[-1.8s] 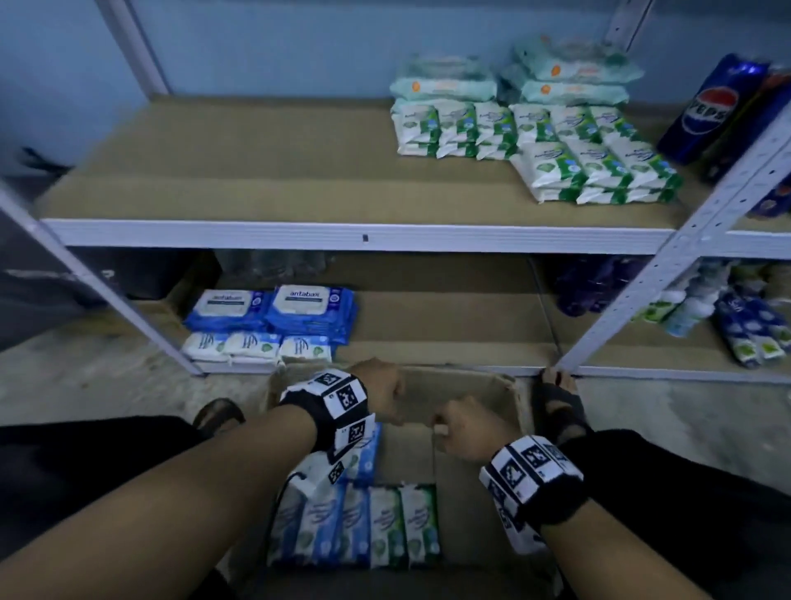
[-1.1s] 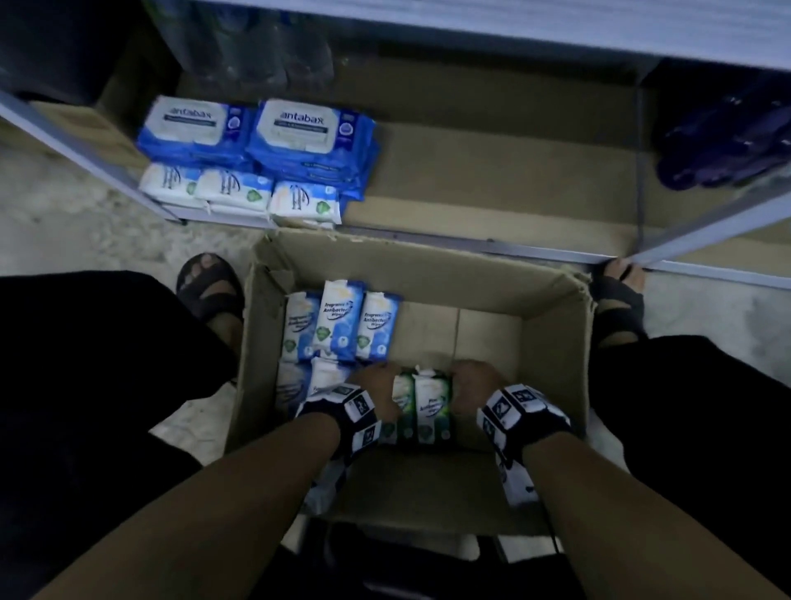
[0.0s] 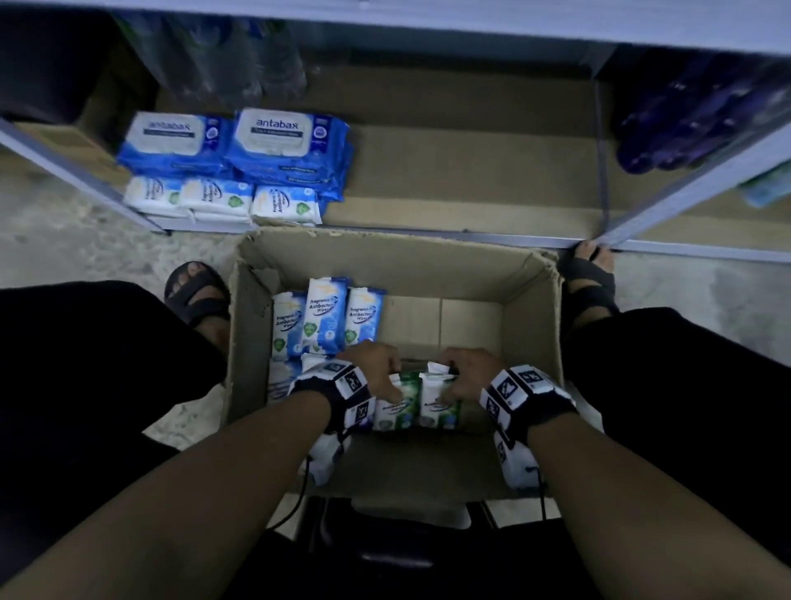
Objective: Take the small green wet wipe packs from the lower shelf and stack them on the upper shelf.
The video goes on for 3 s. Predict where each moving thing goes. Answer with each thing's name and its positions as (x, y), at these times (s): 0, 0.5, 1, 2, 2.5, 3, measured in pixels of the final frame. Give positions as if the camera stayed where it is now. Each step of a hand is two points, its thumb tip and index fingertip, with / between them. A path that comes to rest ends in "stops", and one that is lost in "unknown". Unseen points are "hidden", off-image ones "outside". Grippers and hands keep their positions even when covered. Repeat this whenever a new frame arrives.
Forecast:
small green wet wipe packs: (397, 401) (383, 284) outside outside outside outside
small green wet wipe packs: (438, 398) (457, 285) outside outside outside outside
left hand: (401, 398)/(395, 373) (404, 256)/(396, 225) outside outside outside outside
right hand: (440, 405)/(439, 377) (452, 281)/(467, 250) outside outside outside outside

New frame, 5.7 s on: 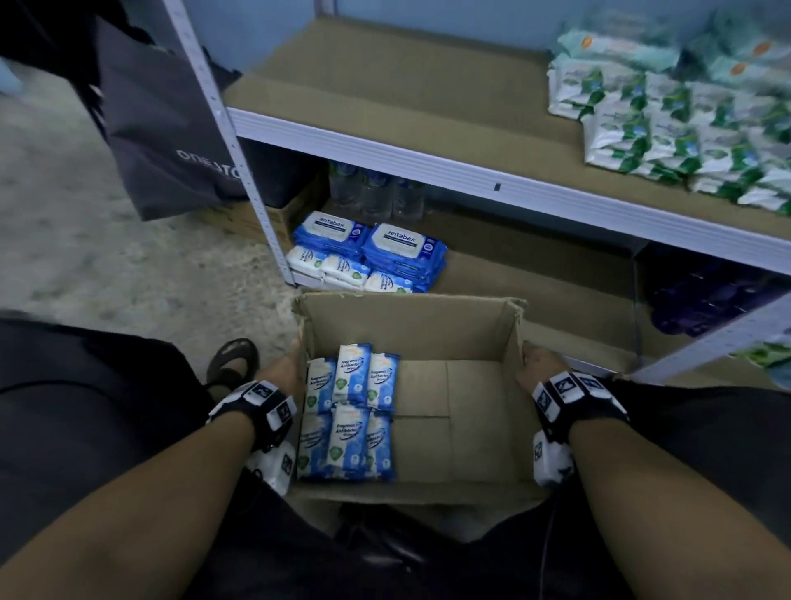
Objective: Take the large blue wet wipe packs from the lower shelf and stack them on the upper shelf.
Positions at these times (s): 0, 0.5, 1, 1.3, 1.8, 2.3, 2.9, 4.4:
open cardboard box: (410, 398) (380, 395) (389, 399) (393, 399) (383, 334) stops
stack of three large blue wipe packs: (404, 251) (404, 251) (404, 251) (404, 251) (404, 251) (406, 261) (414, 266) (435, 249)
left hand: (305, 373)/(299, 325) (259, 382)/(255, 346) (261, 383)/(258, 344) (283, 364)/(280, 343) (366, 266)/(353, 245) (393, 236)/(381, 226) (399, 248)/(396, 238) (418, 231)/(411, 227)
right hand: (520, 365)/(515, 360) (481, 373)/(485, 361) (495, 385)/(499, 372) (493, 357)/(499, 347) (432, 273)/(449, 250) (403, 257)/(431, 248) (409, 255)/(428, 258) (426, 237)/(437, 230)

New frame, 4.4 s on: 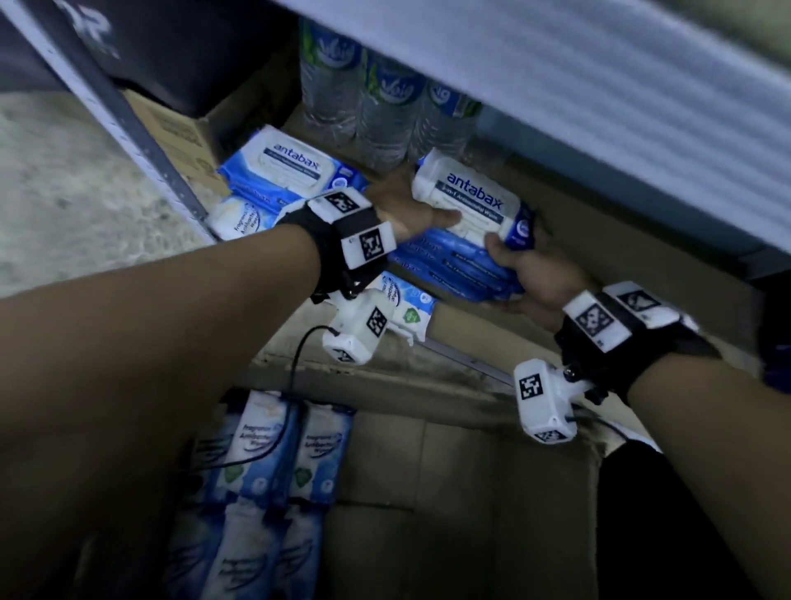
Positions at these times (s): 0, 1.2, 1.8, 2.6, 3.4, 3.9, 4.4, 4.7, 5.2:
stack of three large blue wipe packs: (467, 226) hidden hidden outside hidden outside outside outside outside

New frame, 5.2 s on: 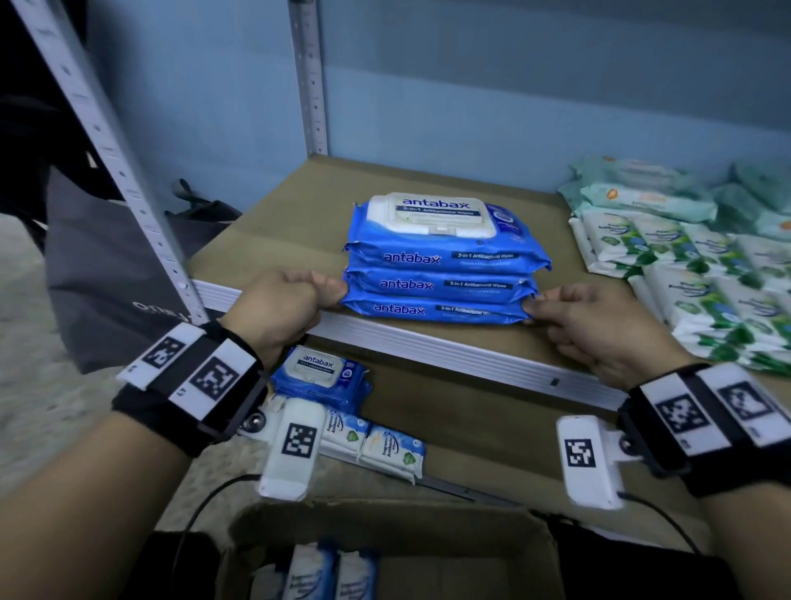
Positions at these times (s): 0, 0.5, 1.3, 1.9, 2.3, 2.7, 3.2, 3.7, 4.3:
stack of three large blue wipe packs: (442, 256) (444, 255) (441, 256) (442, 255) (424, 253) (425, 257) (424, 253) (396, 223) (366, 183)
left hand: (344, 284)/(343, 291) (350, 255)/(354, 276) (333, 210)/(346, 247) (336, 222)/(340, 245) (312, 309)/(301, 285) (294, 306)/(288, 276) (281, 303)/(282, 276) (282, 300)/(283, 272) (282, 286)/(267, 259)
right hand: (523, 303)/(528, 311) (543, 280)/(536, 285) (556, 253)/(548, 260) (552, 249)/(566, 240) (406, 297)/(423, 199) (419, 315)/(421, 214) (420, 299)/(414, 203) (396, 260)/(385, 182) (367, 212)/(359, 154)

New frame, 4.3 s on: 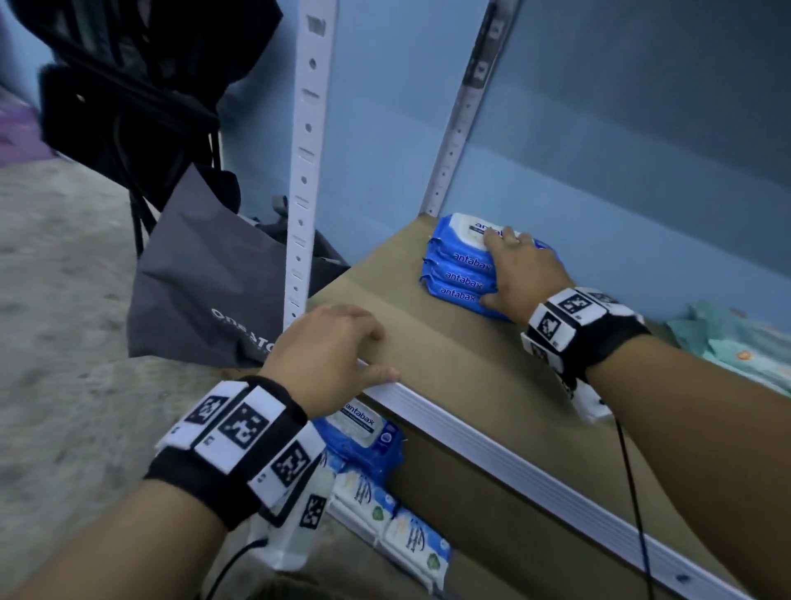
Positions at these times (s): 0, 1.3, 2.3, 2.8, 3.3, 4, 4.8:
stack of three large blue wipe packs: (480, 262) (465, 217) stops
stack of two large blue wipe packs: (361, 433) (361, 433) (361, 433) (361, 433) (365, 435) (365, 431) (386, 471)
left hand: (404, 369)/(386, 328) (407, 367)/(393, 329) (338, 457)/(341, 423) (366, 486)/(347, 436) (355, 429)/(322, 406) (359, 423)/(323, 402) (389, 458)/(361, 437)
right hand: (483, 298)/(491, 240) (456, 253)/(470, 190) (431, 529)/(422, 456) (405, 550)/(412, 521) (379, 465)/(394, 467) (373, 446)/(405, 428) (402, 497)/(414, 478)

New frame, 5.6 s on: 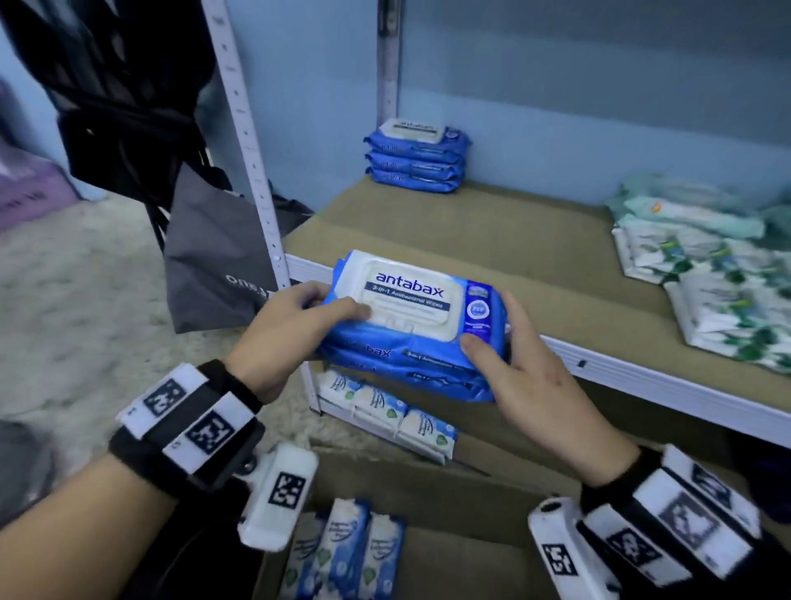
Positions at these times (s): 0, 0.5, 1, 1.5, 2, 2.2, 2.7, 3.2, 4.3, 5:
stack of two large blue wipe packs: (414, 322) (458, 264) (459, 267) (460, 266) (460, 268) (460, 267) (460, 267) (463, 261) (452, 257) (446, 258)
left hand: (375, 310)/(360, 309) (423, 257)/(412, 255) (384, 236)/(395, 259) (381, 250)/(378, 263) (382, 273)/(389, 280) (386, 281)/(391, 284) (382, 287)/(380, 284) (390, 270)/(390, 276) (388, 244)/(390, 252) (356, 283)/(349, 263)
right hand: (469, 330)/(477, 296) (524, 254)/(518, 250) (543, 264)/(535, 282) (547, 272)/(552, 287) (542, 294)/(537, 296) (542, 298)/(533, 300) (546, 301)/(551, 309) (543, 293)/(551, 306) (495, 253)/(486, 229) (459, 297)/(459, 261)

